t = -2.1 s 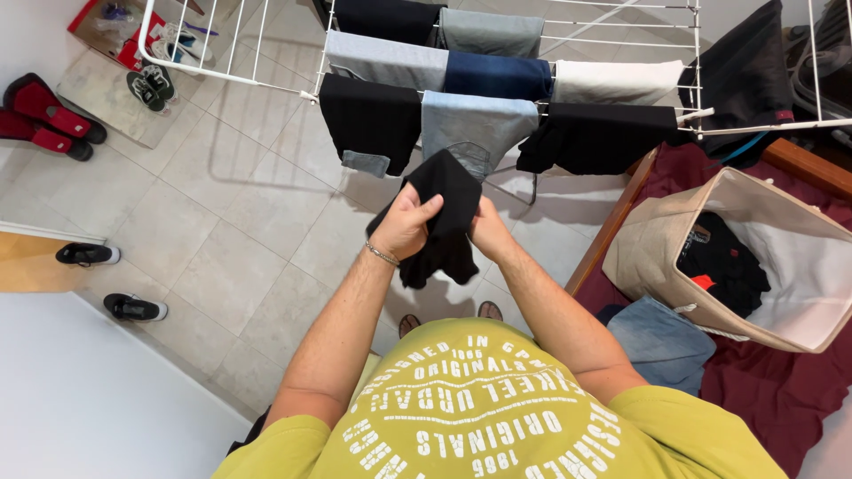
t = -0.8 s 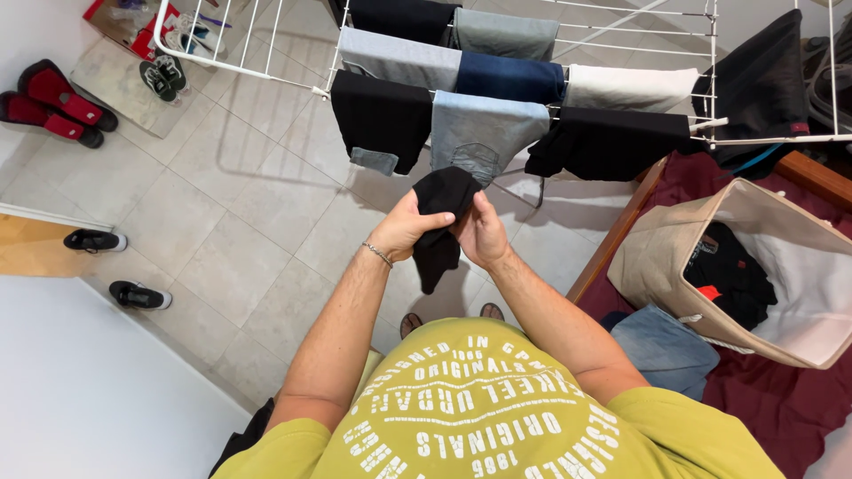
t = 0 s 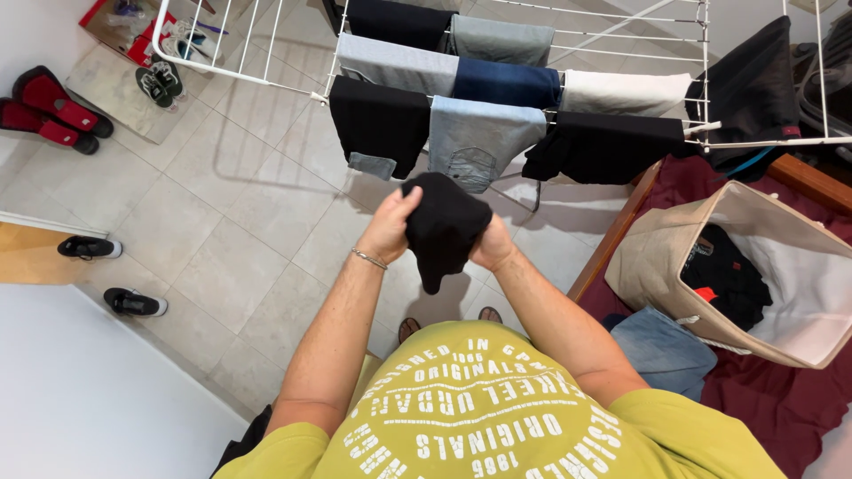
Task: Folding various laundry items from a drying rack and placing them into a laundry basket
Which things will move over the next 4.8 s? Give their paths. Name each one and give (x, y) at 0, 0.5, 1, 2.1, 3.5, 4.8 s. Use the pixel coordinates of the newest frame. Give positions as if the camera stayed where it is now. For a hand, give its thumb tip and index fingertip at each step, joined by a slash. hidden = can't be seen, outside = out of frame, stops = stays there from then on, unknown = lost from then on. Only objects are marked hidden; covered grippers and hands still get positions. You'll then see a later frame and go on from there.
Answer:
black garment: (443, 226) (449, 207) (419, 206) (475, 210) (425, 228) (434, 228)
left hand: (419, 187)/(430, 184) (386, 182)/(387, 187) (376, 150)/(378, 152) (414, 238)/(412, 230) (421, 205)/(418, 177) (399, 202)/(403, 190)
right hand: (481, 197)/(467, 185) (534, 183)/(542, 166) (484, 229)/(483, 219) (549, 171)/(525, 155) (443, 221)/(422, 203) (476, 204)/(467, 197)

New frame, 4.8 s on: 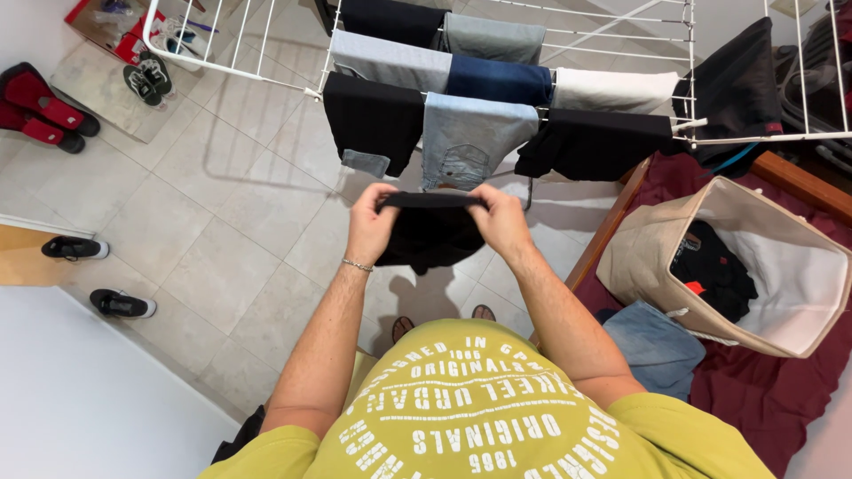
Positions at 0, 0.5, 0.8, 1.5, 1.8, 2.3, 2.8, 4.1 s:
black garment: (430, 229) (439, 219) (467, 210) (455, 205) (454, 202) (471, 207) (468, 213) (447, 214)
left hand: (396, 203)/(399, 191) (353, 235)/(363, 225) (336, 239)/(334, 230) (331, 174)/(325, 169) (333, 180)/(332, 179) (328, 207)/(329, 197) (307, 197)/(320, 187) (366, 173)/(370, 178)
right hand: (472, 205)/(463, 198) (536, 160)/(528, 150) (612, 148)/(606, 138) (606, 179)/(603, 171) (610, 174)/(608, 165) (638, 165)/(636, 154) (635, 167)/(632, 153) (526, 178)/(510, 196)

